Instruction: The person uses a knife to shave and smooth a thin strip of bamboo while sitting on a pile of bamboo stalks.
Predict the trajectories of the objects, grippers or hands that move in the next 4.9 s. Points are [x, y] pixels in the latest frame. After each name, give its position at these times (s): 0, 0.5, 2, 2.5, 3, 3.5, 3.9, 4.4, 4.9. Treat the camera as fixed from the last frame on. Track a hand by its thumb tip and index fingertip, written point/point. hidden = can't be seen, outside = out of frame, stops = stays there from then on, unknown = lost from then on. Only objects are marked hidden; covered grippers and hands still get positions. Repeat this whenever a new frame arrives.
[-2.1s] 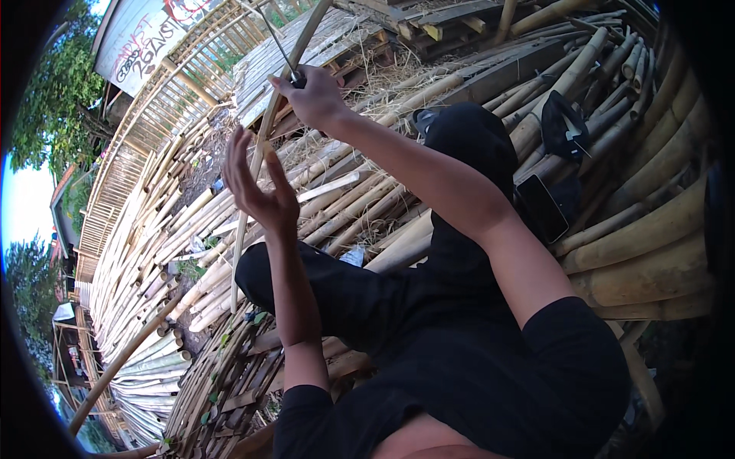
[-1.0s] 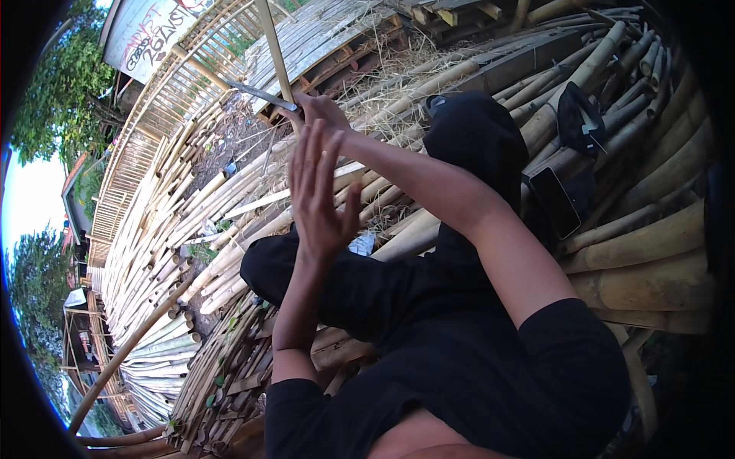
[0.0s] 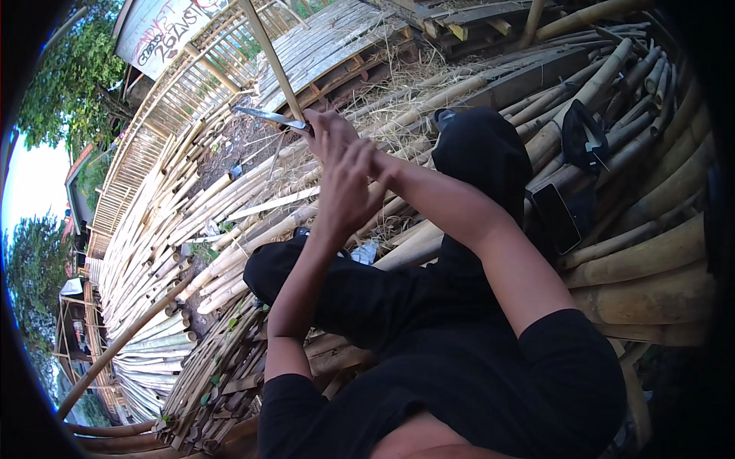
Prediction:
thin bamboo strip: [294, 106] [286, 102] [300, 170] [315, 175] [317, 186] [319, 190] [326, 191] [318, 200] [328, 192]
knife with dark handle: [284, 120] [284, 120] [297, 98] [322, 157] [324, 165] [329, 171] [334, 174] [362, 138] [339, 177]
left hand: [393, 166]/[378, 139] [385, 191]/[389, 170] [310, 176]/[318, 186] [328, 172]/[328, 178] [322, 179]/[324, 180] [323, 181]/[325, 185] [331, 189]/[329, 196] [325, 205]/[323, 214] [335, 195]/[332, 202]
right hand: [307, 130]/[312, 124] [296, 131]/[307, 124] [297, 114]/[316, 126] [339, 160]/[346, 153] [342, 170]/[348, 161] [344, 174]/[351, 165] [349, 172]/[356, 166] [373, 145]/[377, 140] [356, 183]/[361, 175]

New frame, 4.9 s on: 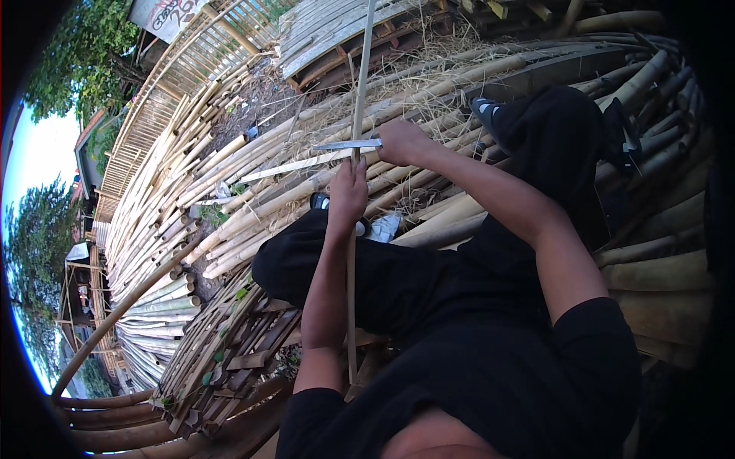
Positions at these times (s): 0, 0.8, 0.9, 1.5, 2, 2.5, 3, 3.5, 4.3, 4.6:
thin bamboo strip: [355, 158] [359, 169] [356, 171] [361, 172] [373, 187] [374, 212] [370, 213] [372, 199] [360, 197] [362, 203]
knife with dark handle: [366, 143] [370, 147] [376, 126] [375, 130] [396, 130] [470, 70] [454, 83] [418, 53] [388, 177] [380, 192]
left hand: [363, 162]/[358, 169] [366, 167]/[362, 179] [367, 174]/[364, 186] [369, 177]/[364, 188] [379, 197]/[373, 206] [375, 241]/[371, 247] [370, 252]/[372, 264] [368, 228]/[378, 241] [378, 200]/[371, 211] [381, 201]/[373, 209]
right hand: [386, 151]/[391, 143] [392, 142]/[395, 137] [399, 138]/[403, 133] [393, 141]/[399, 138] [413, 128]/[419, 123] [470, 86]/[478, 83] [442, 87]/[445, 99] [397, 65]/[408, 79] [396, 182]/[409, 182] [392, 199]/[402, 194]

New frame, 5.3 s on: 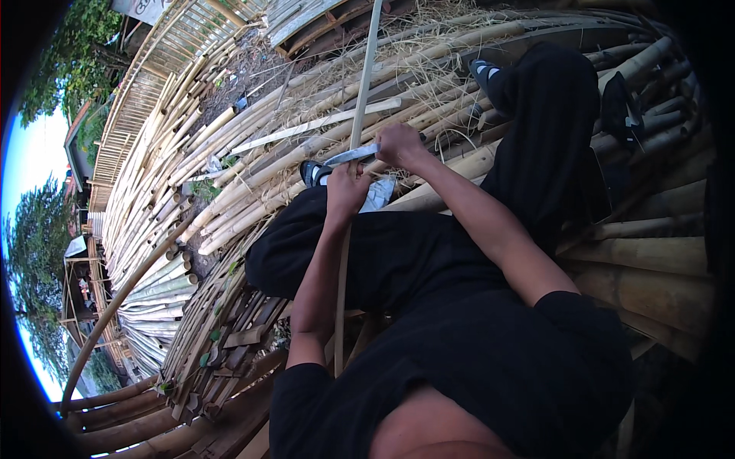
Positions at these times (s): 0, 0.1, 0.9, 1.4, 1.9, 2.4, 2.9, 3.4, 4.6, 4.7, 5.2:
thin bamboo strip: [353, 163] [352, 164] [348, 163] [357, 169] [362, 170] [347, 165] [348, 160] [361, 155] [359, 89] [369, 103] [354, 98]
knife with dark handle: [364, 151] [367, 148] [365, 151] [373, 148] [392, 125] [374, 130] [377, 139] [379, 105] [374, 3] outside [387, 3]
left hand: [366, 177]/[357, 175] [366, 179]/[357, 177] [363, 180]/[355, 180] [366, 184]/[360, 182] [372, 189]/[365, 187] [367, 178]/[357, 179] [368, 166]/[357, 168] [377, 160]/[367, 167] [390, 103]/[374, 100] [392, 115]/[376, 111] [384, 112]/[365, 111]
right hand: [384, 150]/[388, 146] [386, 146]/[391, 142] [383, 158]/[388, 158] [387, 151]/[393, 150] [401, 131]/[409, 124] [380, 146]/[394, 147] [382, 147]/[396, 150] [388, 113]/[400, 107] outside outside [405, 20]/[412, 14]

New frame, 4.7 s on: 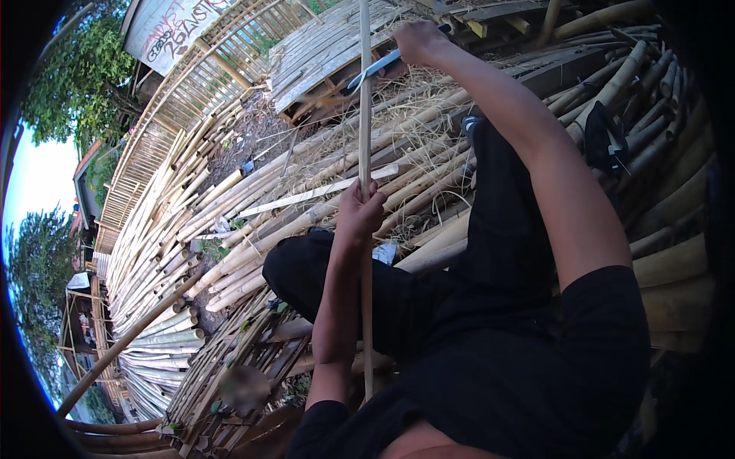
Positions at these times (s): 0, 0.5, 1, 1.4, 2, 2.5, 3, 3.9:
thin bamboo strip: [365, 179] [352, 175] [348, 166] [354, 169] [354, 180] [361, 185] [359, 192] [352, 211]
knife with dark handle: [387, 60] [377, 79] [361, 109] [364, 108] [363, 86] [369, 93] [376, 80] [416, 55]
left hand: [386, 188]/[372, 185] [379, 186]/[362, 185] [375, 177]/[359, 176] [378, 181]/[363, 181] [378, 189]/[364, 192] [381, 200]/[369, 198] [382, 215]/[369, 211] [366, 217]/[363, 228]
right hand: [402, 53]/[402, 48] [393, 95]/[399, 87] [385, 110]/[390, 105] [385, 95]/[389, 91] [385, 86]/[386, 81] [387, 89]/[390, 82] [393, 78]/[393, 69] [419, 66]/[439, 62]

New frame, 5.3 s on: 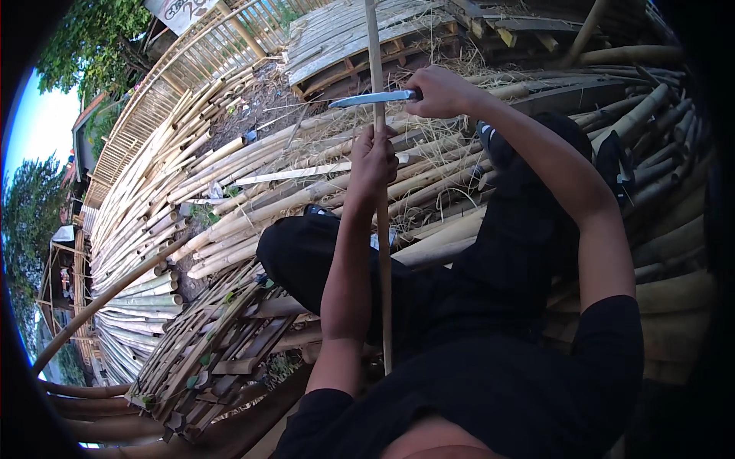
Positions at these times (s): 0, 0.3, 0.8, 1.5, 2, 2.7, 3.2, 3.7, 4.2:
thin bamboo strip: [380, 161] [383, 160] [379, 165] [373, 174] [396, 180] [393, 173] [381, 165] [383, 167] [364, 192]
knife with dark handle: [393, 96] [396, 99] [390, 94] [409, 77] [442, 38] [414, 35] [393, 74] [389, 123] [463, 26]
left hand: [384, 127]/[393, 136] [383, 128]/[394, 144] [380, 128]/[386, 145] [377, 151]/[384, 166] [402, 164]/[404, 182] [396, 165]/[404, 181] [384, 140]/[395, 150] [385, 139]/[393, 150] [366, 159]/[371, 172]
right hand: [403, 106]/[423, 101] [416, 103]/[421, 95] [411, 91]/[415, 88] [425, 86]/[438, 82] [448, 49]/[456, 52] [392, 52]/[410, 68] [391, 93]/[417, 98] [409, 125]/[414, 120] [472, 38]/[478, 38]

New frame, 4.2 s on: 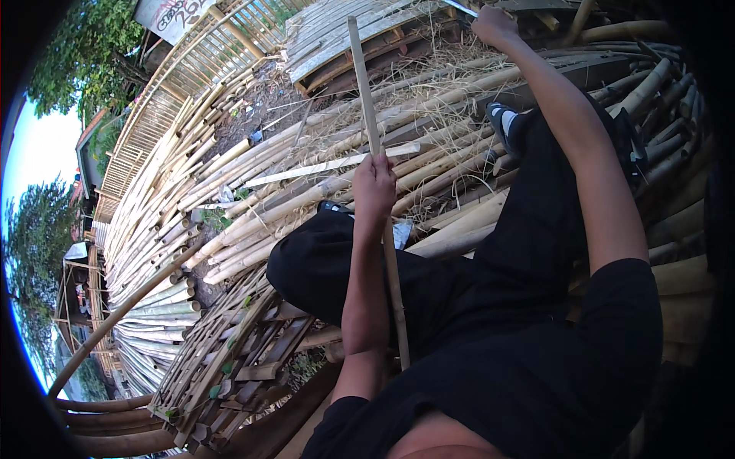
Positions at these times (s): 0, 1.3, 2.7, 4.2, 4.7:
thin bamboo strip: [381, 184] [381, 192] [395, 205] [402, 179] [405, 190]
knife with dark handle: [467, 10] [470, 25] [426, 71] [410, 86] [407, 67]
left hand: [382, 150]/[388, 163] [383, 163]/[388, 174] [399, 173]/[401, 188] [403, 153]/[410, 171] [406, 152]/[410, 172]
right hand: [478, 22]/[483, 21] [477, 35]/[483, 32] [442, 82]/[446, 80] [429, 90]/[438, 85] [437, 65]/[441, 61]

